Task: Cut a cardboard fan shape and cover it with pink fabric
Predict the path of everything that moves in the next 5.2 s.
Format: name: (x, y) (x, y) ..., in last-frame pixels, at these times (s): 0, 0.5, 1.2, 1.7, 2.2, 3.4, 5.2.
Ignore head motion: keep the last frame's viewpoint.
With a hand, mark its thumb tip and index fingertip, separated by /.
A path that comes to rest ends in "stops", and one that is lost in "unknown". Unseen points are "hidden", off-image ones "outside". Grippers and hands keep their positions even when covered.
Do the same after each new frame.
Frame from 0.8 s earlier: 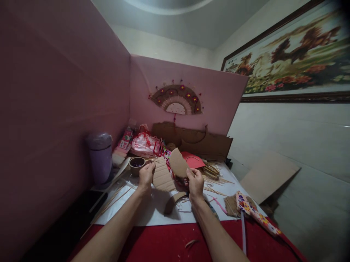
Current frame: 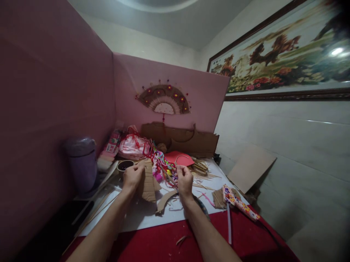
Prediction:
ridged cardboard fan piece: (147, 182) (151, 194) (158, 198) stops
bunch of red ribbon: (135, 139) (135, 139) (135, 139) (135, 139) (135, 139) (134, 142) (182, 97)
left hand: (145, 167)/(144, 172) (150, 169)/(150, 176) (152, 178)/(155, 174) (153, 181)/(155, 178) (158, 184)/(156, 179) (155, 181)/(156, 178) (155, 178)/(155, 177)
right hand: (178, 165)/(175, 169) (160, 150)/(159, 154) (145, 133)/(144, 136) (131, 121)/(130, 131) unknown

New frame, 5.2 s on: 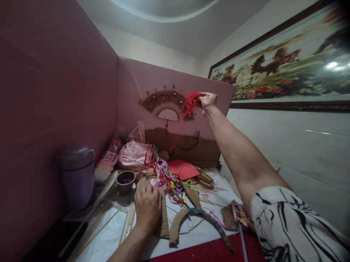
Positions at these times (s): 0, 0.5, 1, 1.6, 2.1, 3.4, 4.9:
bunch of red ribbon: (190, 104) (212, 118) (205, 154) (206, 160) (206, 170) stops
right hand: (193, 96)/(192, 95) (217, 113)/(217, 111) (205, 148)/(204, 147) (205, 155)/(203, 153) (204, 149)/(203, 150) (201, 138)/(205, 144) (141, 148)/(140, 146)

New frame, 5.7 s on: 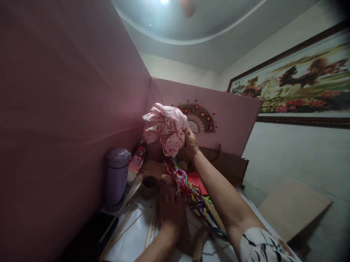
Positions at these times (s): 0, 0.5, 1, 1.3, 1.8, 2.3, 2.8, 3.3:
pink dotted fabric: (166, 129) (199, 141) (193, 199) (191, 198) (193, 192) (194, 212) (197, 227) (199, 224)
left hand: (181, 201)/(181, 196) (182, 191)/(183, 187) (173, 178)/(173, 174) (168, 180)/(171, 174) (164, 179)/(169, 173) (162, 175)/(166, 172) (161, 174)/(165, 169) (157, 177)/(162, 169)
right hand: (184, 129)/(182, 126) (228, 143)/(222, 139) (192, 237)/(192, 228) (205, 183)/(205, 185) (215, 167)/(212, 169) (221, 216)/(218, 219) (202, 183)/(203, 182) (217, 172)/(217, 175)

